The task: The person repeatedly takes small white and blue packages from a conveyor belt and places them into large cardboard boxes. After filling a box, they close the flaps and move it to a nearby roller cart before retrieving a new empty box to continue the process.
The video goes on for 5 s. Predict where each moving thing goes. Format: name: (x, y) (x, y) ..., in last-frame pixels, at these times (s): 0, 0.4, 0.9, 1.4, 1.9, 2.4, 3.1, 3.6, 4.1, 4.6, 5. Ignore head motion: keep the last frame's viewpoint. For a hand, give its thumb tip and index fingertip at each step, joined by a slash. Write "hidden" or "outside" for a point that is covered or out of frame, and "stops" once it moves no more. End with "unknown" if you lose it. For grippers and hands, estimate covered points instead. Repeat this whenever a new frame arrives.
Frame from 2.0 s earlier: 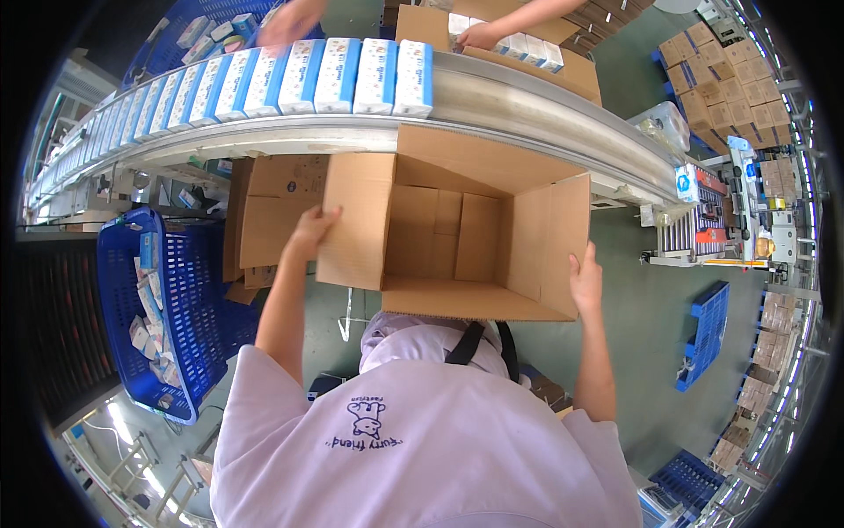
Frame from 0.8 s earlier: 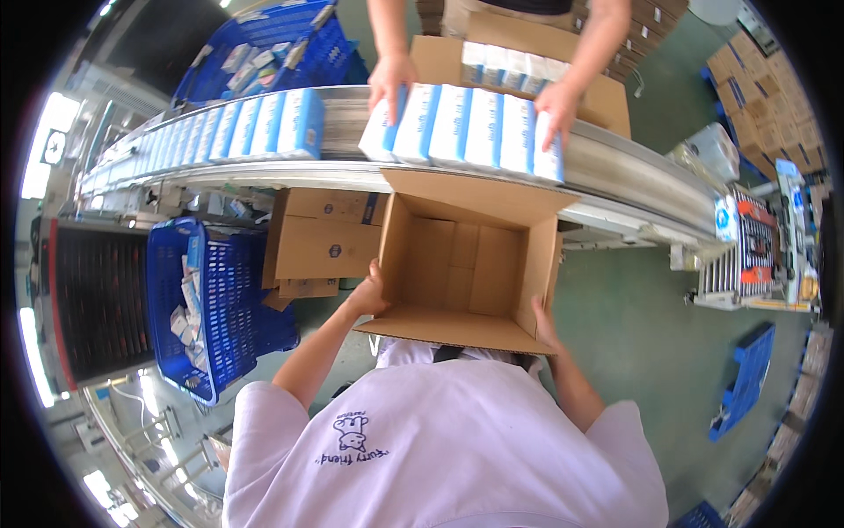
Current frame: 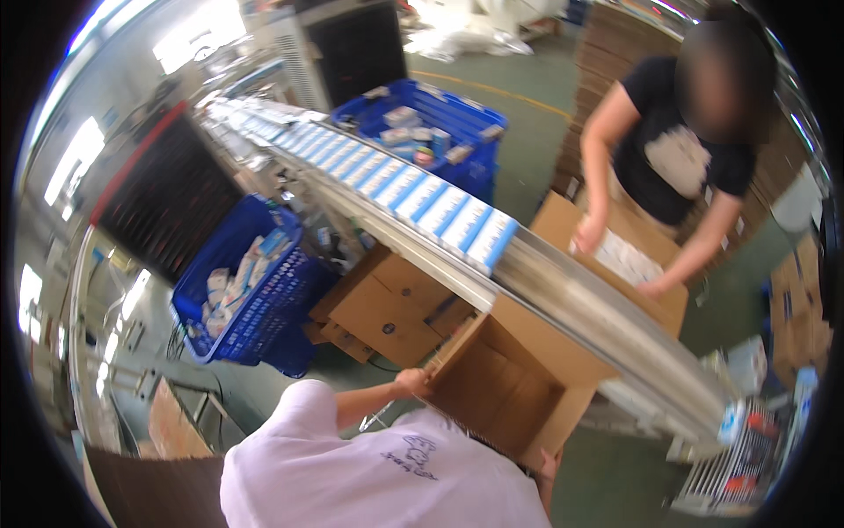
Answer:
open brown cardboard box: (508, 383) (500, 393) (502, 392) (502, 392) (496, 395) (495, 395) (500, 399) (491, 402) stops
row of white and blue tissue packs: hidden hidden hidden (417, 195) (417, 195) (417, 195) (417, 195) (477, 235) (561, 277) (485, 425) (477, 428)
left hand: (429, 393)/(432, 370) (423, 391)/(424, 364) (424, 390)/(424, 365) (426, 389)/(426, 364) (420, 390)/(421, 364) (419, 392)/(416, 365) (427, 393)/(424, 381) (454, 209)/(423, 192) (525, 264)/(503, 241) (471, 408)/(447, 385) (457, 428)/(453, 404)

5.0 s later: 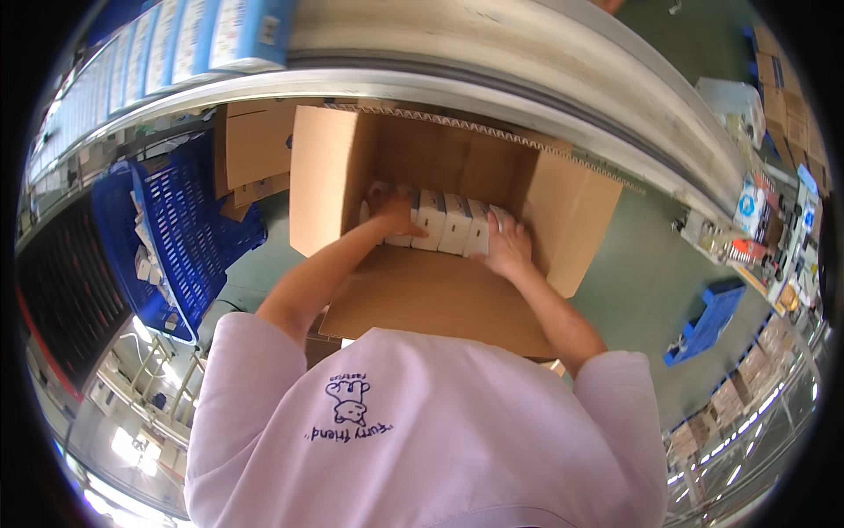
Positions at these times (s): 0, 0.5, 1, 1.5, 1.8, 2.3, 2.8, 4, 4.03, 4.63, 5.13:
row of white and blue tissue packs: (182, 42) (248, 20) (441, 18) (472, 224) (450, 211) (445, 191) stops
row of white and blue tissue packs: hidden (145, 54) (145, 54) (145, 54) (145, 54) (145, 54) (215, 31) (460, 167) (460, 167) (469, 157) (463, 149)
left hand: (423, 227)/(406, 195) (187, 54)/(157, 57) outside/(290, 1) (409, 238)/(316, 149) (427, 212)/(379, 162) (424, 214)/(425, 166) (148, 53)/(120, 65) (419, 179)/(376, 126) (419, 179)/(377, 125) (428, 158)/(398, 134) (222, 68)/(220, 63)
right hand: (471, 252)/(492, 219) (530, 166)/(516, 138) (533, 25)/(576, 34) (564, 266)/(627, 239) (486, 226)/(531, 213) (469, 213)/(478, 172) (562, 72)/(554, 52) (515, 189)/(556, 174) (511, 184)/(552, 171) (509, 189)/(541, 183) (507, 196)/(509, 182)

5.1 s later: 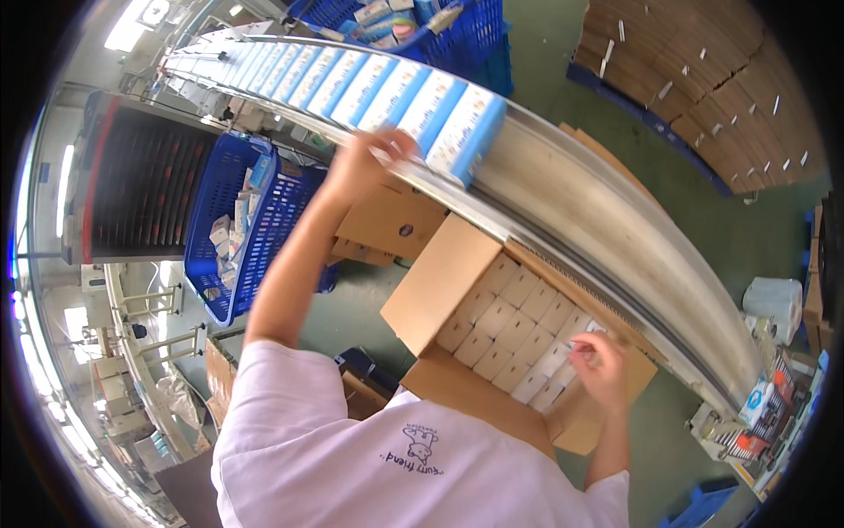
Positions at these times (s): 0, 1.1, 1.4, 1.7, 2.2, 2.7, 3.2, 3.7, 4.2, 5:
row of white and blue tissue packs: (376, 95) (542, 372) (497, 387) (489, 391) (500, 387) stops
row of white and blue tissue packs: hidden (363, 117) (363, 117) (363, 117) (352, 93) (534, 172) (572, 333) (520, 354) (527, 351) (527, 351)
single white and blue tissue pack: hidden hidden hidden hidden hidden (324, 88) (324, 88) (324, 88) (391, 92) (595, 224)
left hand: (413, 162)/(411, 155) (486, 343)/(459, 271) (477, 341)/(463, 323) (490, 373)/(467, 346) (309, 84)/(294, 70) (473, 151)/(436, 117) (497, 328)/(463, 235) (515, 300)/(495, 288) (391, 118)/(374, 94) (589, 254)/(607, 195)
right hand: (572, 351)/(576, 342) (595, 423)/(653, 413) (543, 378)/(557, 392) (522, 405)/(546, 381) (637, 229)/(638, 221) (617, 221)/(637, 218) (635, 405)/(700, 405) (571, 336)/(582, 356) (582, 361)/(590, 336) (637, 280)/(642, 277)

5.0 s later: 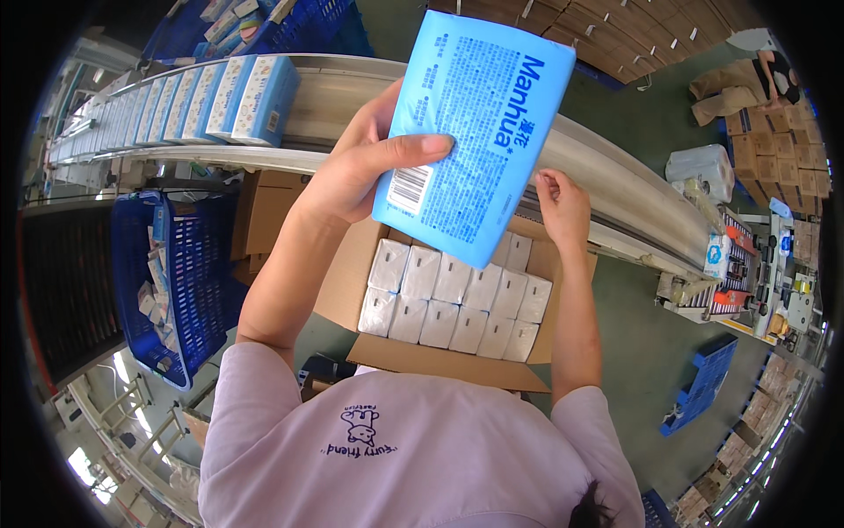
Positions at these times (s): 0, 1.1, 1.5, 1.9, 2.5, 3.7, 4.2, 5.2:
row of white and blue tissue packs: (208, 103) (419, 113) (483, 175) (475, 260) (469, 258) (470, 258) (468, 261) (459, 234)
left hand: (438, 141)/(452, 92) (376, 120)/(339, 100) (404, 196)/(357, 139) (420, 238)/(380, 236) (439, 225)/(427, 216) (438, 219)/(431, 220) (442, 253)/(438, 224) (298, 219)/(306, 229)
right hand: (537, 178)/(542, 175) (534, 132)/(558, 142) (613, 251)/(669, 236) (534, 267)/(563, 255) (540, 268)/(570, 257) (539, 271)/(573, 257) (535, 282)/(576, 254) (600, 310)/(577, 316)

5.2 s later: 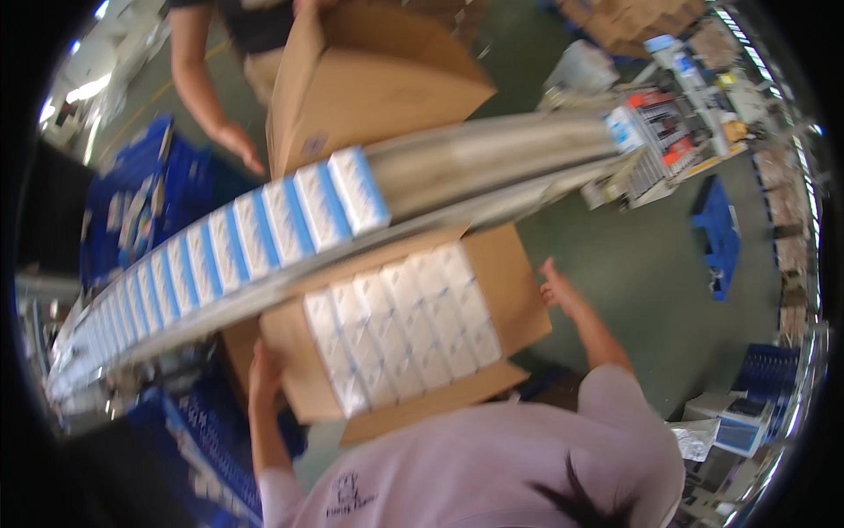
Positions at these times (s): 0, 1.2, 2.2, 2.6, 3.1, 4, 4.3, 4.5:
open brown cardboard box: (402, 330) (399, 351) (632, 309) (670, 216) (672, 120) (668, 116) hidden hidden
left hand: (261, 349)/(273, 354) (278, 344)/(265, 335) (625, 253)/(591, 257) (638, 167)/(617, 185) (663, 123)/(646, 113) (610, 238)/(601, 244) (603, 372)/(596, 377) (607, 457)/(599, 466)
right hand: (548, 261)/(536, 280) (481, 283)/(491, 275) (655, 354)/(641, 347) (699, 223)/(687, 230) (669, 106)/(668, 114) (661, 118)/(659, 107) (620, 249)/(609, 250) (629, 292)/(619, 299)

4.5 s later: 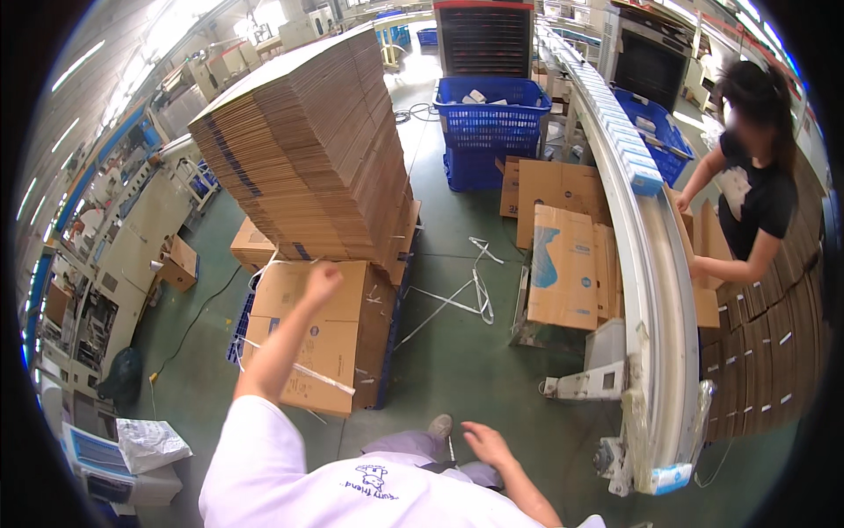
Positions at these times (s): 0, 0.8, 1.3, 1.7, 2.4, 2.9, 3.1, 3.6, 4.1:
flattened brown cardboard box: (283, 69) (323, 42) (487, 19) (552, 107) (579, 167) (582, 169) (587, 167) (595, 163) (590, 159)
left hand: (340, 277)/(337, 269) (298, 62)/(285, 64) (464, 35)/(450, 25) (529, 52)/(532, 64) (581, 121)/(575, 119) (580, 128)/(578, 113) (585, 130)/(582, 117) (592, 132)/(588, 118) (578, 129)/(575, 115)
right hand: (466, 436)/(465, 424) (533, 318)/(536, 320) (518, 121)/(552, 103) (577, 204)/(585, 207) (590, 201)/(597, 207) (592, 191)/(595, 209) (601, 191)/(601, 213) (622, 204)/(619, 226) (614, 194)/(624, 216)

